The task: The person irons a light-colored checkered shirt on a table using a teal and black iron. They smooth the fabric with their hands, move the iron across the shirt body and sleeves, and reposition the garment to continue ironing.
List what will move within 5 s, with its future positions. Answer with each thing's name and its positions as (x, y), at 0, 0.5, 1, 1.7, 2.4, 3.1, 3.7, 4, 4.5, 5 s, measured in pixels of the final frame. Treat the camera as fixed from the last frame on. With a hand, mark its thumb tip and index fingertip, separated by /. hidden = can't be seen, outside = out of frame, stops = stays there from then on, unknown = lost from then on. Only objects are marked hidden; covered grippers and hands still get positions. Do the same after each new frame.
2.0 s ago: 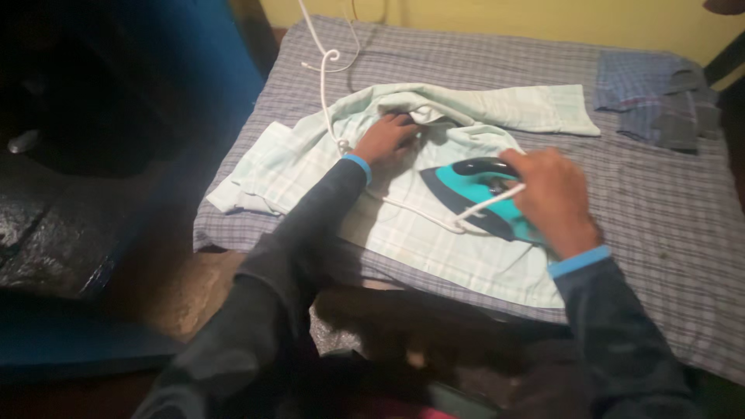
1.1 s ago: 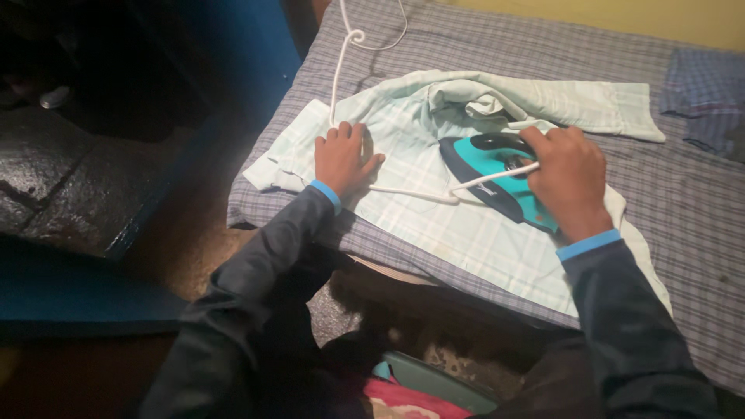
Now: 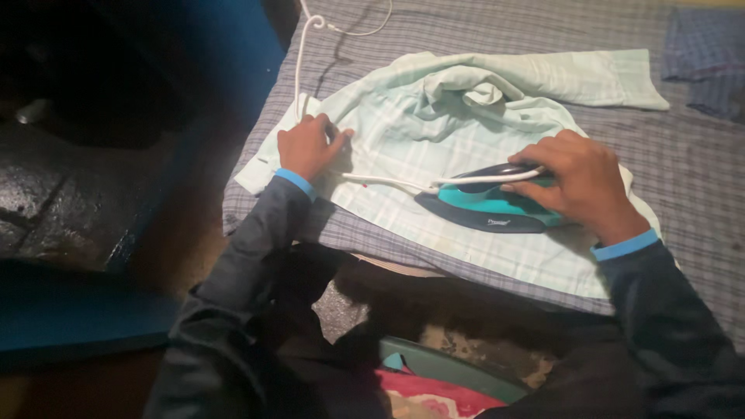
teal and black iron: (495, 203) (553, 222) (476, 233) (422, 236) (468, 211) (460, 202) (434, 200) (437, 203) (449, 199) (421, 170)
pale green checkered shirt: (440, 158) (440, 158) (440, 158) (440, 158) (440, 158) (440, 150) (438, 147) (428, 153) (413, 166) (413, 166)
left hand: (349, 135)/(331, 135) (383, 203)/(386, 176) (359, 203)/(360, 166) (340, 148)/(316, 149) (338, 126)/(314, 143) (306, 154)/(282, 142) (291, 160)/(273, 149) (291, 153)/(272, 135) (318, 147)/(300, 142) (317, 139)/(301, 143)
right hand: (508, 189)/(517, 164) (560, 215)/(575, 186) (486, 222)/(493, 197) (430, 229)/(439, 210) (467, 193)/(484, 166) (457, 187)/(467, 159) (431, 184)/(442, 162) (433, 190)/(446, 163) (447, 182)/(462, 161) (427, 152)/(439, 132)

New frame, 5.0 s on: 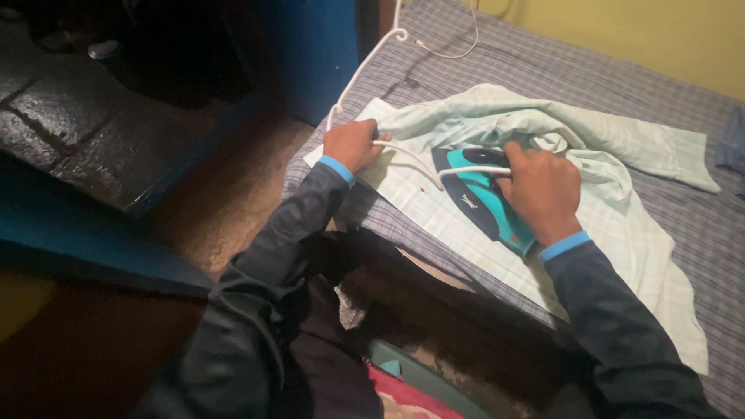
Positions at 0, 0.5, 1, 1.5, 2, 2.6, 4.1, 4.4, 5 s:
teal and black iron: (484, 193) (509, 214) (502, 229) (488, 218) (499, 248) (485, 231) (531, 244) (541, 251) (485, 217)
left hand: (388, 138)/(372, 138) (395, 180)/(379, 156) (397, 189)/(381, 158) (396, 201)/(390, 171) (403, 209)/(380, 189) (397, 194)/(384, 185) (403, 180)/(388, 175) (411, 185)/(395, 170) (413, 175)/(394, 164)
right hand: (495, 177)/(513, 162) (520, 200)/(539, 180) (505, 210)/(523, 190) (497, 200)/(512, 178) (506, 233)/(522, 212) (491, 214)/(510, 199) (545, 223)/(566, 210) (542, 229)/(571, 219) (482, 192)/(502, 176)

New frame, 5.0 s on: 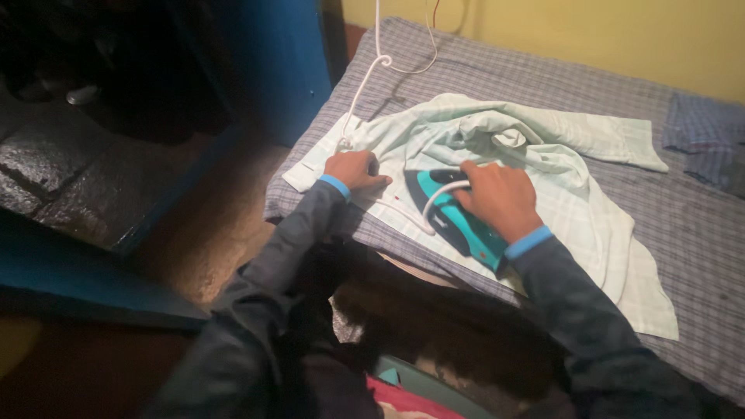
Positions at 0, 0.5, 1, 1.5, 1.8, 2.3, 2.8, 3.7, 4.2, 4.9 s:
teal and black iron: (459, 214) (448, 229) (498, 258) (481, 217) (521, 252) (565, 243) (567, 288) (682, 345) (697, 351) (677, 329)
left hand: (389, 183)/(371, 175) (386, 183)/(372, 174) (381, 184)/(368, 175) (380, 184)/(366, 175) (386, 184)/(372, 174) (412, 200)/(398, 183) (468, 188)/(465, 164) (663, 227)/(674, 216) (537, 221)/(550, 188) (543, 204)/(552, 179)
right hand: (453, 192)/(469, 175) (449, 206)/(463, 193) (498, 237)/(517, 227) (481, 190)/(497, 181) (527, 228)/(543, 221) (574, 212)/(598, 209) (580, 283)/(606, 271) (699, 352)/(731, 323) (719, 336)/(744, 326) (697, 316)/(712, 288)

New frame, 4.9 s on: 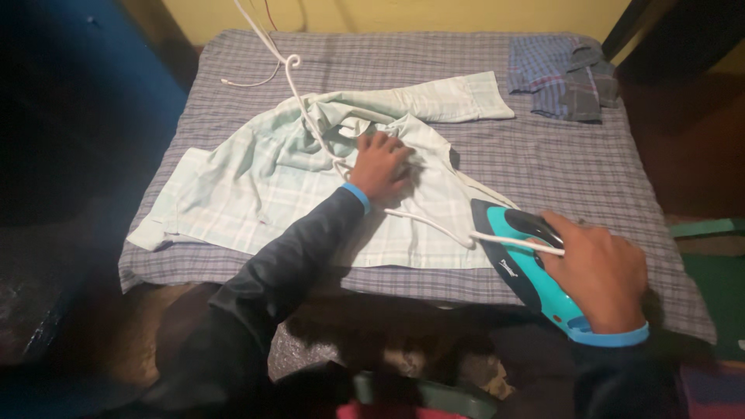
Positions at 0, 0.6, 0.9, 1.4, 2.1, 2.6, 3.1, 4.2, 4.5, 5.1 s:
teal and black iron: (527, 263) (490, 215) (475, 189) (486, 220) (487, 250) (441, 208) (471, 242) (486, 189) (518, 229) (523, 203)
left hand: (409, 181)/(411, 155) (419, 172)/(429, 133) (388, 204)/(402, 171) (374, 218)/(385, 178) (350, 262)/(362, 186) (339, 271)/(347, 187) (329, 273)/(334, 191) (338, 264)/(330, 189) (333, 222)/(339, 183) (354, 239)/(354, 180)
right hand: (537, 247)/(543, 217) (490, 188)/(505, 176) (473, 163)/(486, 148) (481, 194)/(500, 182) (487, 233)/(499, 211) (432, 182)/(449, 167) (468, 222)/(486, 202) (481, 160)/(506, 151) (523, 209)/(543, 197) (525, 175)/(547, 163)

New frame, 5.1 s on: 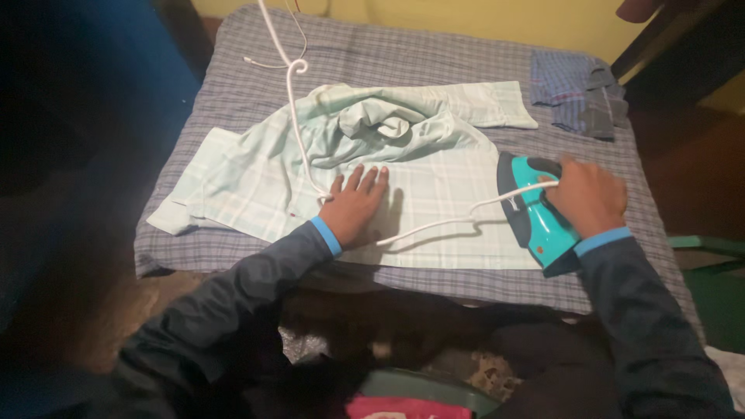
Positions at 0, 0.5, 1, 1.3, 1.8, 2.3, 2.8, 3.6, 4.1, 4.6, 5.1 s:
teal and black iron: (539, 209) (563, 243) (565, 244) (579, 272) (524, 192) (553, 228) (586, 268) (442, 179) (546, 225) (487, 217) (422, 204)
left hand: (374, 232)/(381, 173) (383, 254)/(393, 197) (383, 238)/(404, 195) (402, 277)/(396, 220) (380, 242)/(372, 195) (391, 238)/(393, 212) (389, 274)/(392, 245) (363, 261)/(358, 240) (355, 250)/(361, 242) (331, 250)/(331, 241) (327, 248)/(320, 249)
right hand: (545, 184)/(565, 174) (565, 221)/(592, 210) (576, 230)/(589, 211) (582, 253)/(606, 237) (526, 169)/(546, 153) (566, 211)/(573, 185) (590, 255)/(609, 234) (438, 164)/(443, 140) (560, 215)/(548, 184) (501, 203)/(487, 177) (428, 191)/(421, 165)

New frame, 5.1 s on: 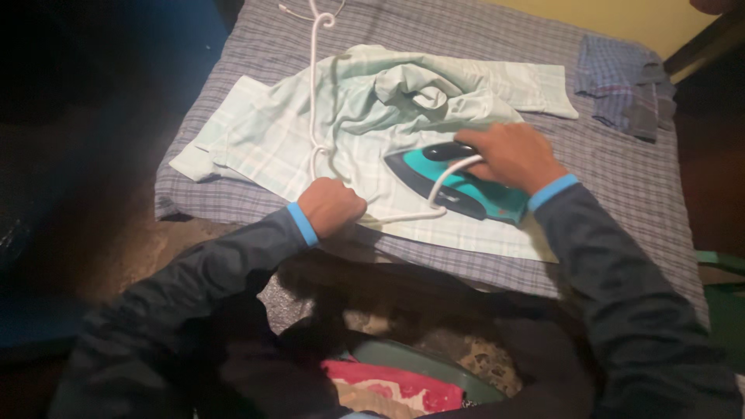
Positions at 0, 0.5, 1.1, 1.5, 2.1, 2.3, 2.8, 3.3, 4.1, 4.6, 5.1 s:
teal and black iron: (456, 182) (556, 228) (450, 208) (427, 205) (530, 198) (497, 175) (452, 155) (521, 187) (440, 185) (434, 187) (406, 184)
left hand: (351, 212)/(343, 212) (367, 228)/(364, 219) (360, 243)/(355, 241) (360, 264)/(357, 249) (371, 274)/(363, 242) (370, 278)/(359, 246) (377, 253)/(356, 225) (368, 253)/(359, 218) (337, 196)/(317, 182) (294, 150)/(287, 145) (265, 138)/(254, 132)
right hand: (465, 169)/(462, 141) (576, 221)/(569, 188) (458, 202)/(456, 172) (435, 198)/(438, 169) (543, 191)/(549, 157) (495, 165)/(507, 136) (449, 143)/(457, 117) (536, 179)/(530, 148) (449, 172)/(441, 143) (444, 176)/(437, 144) (415, 172)/(411, 146)

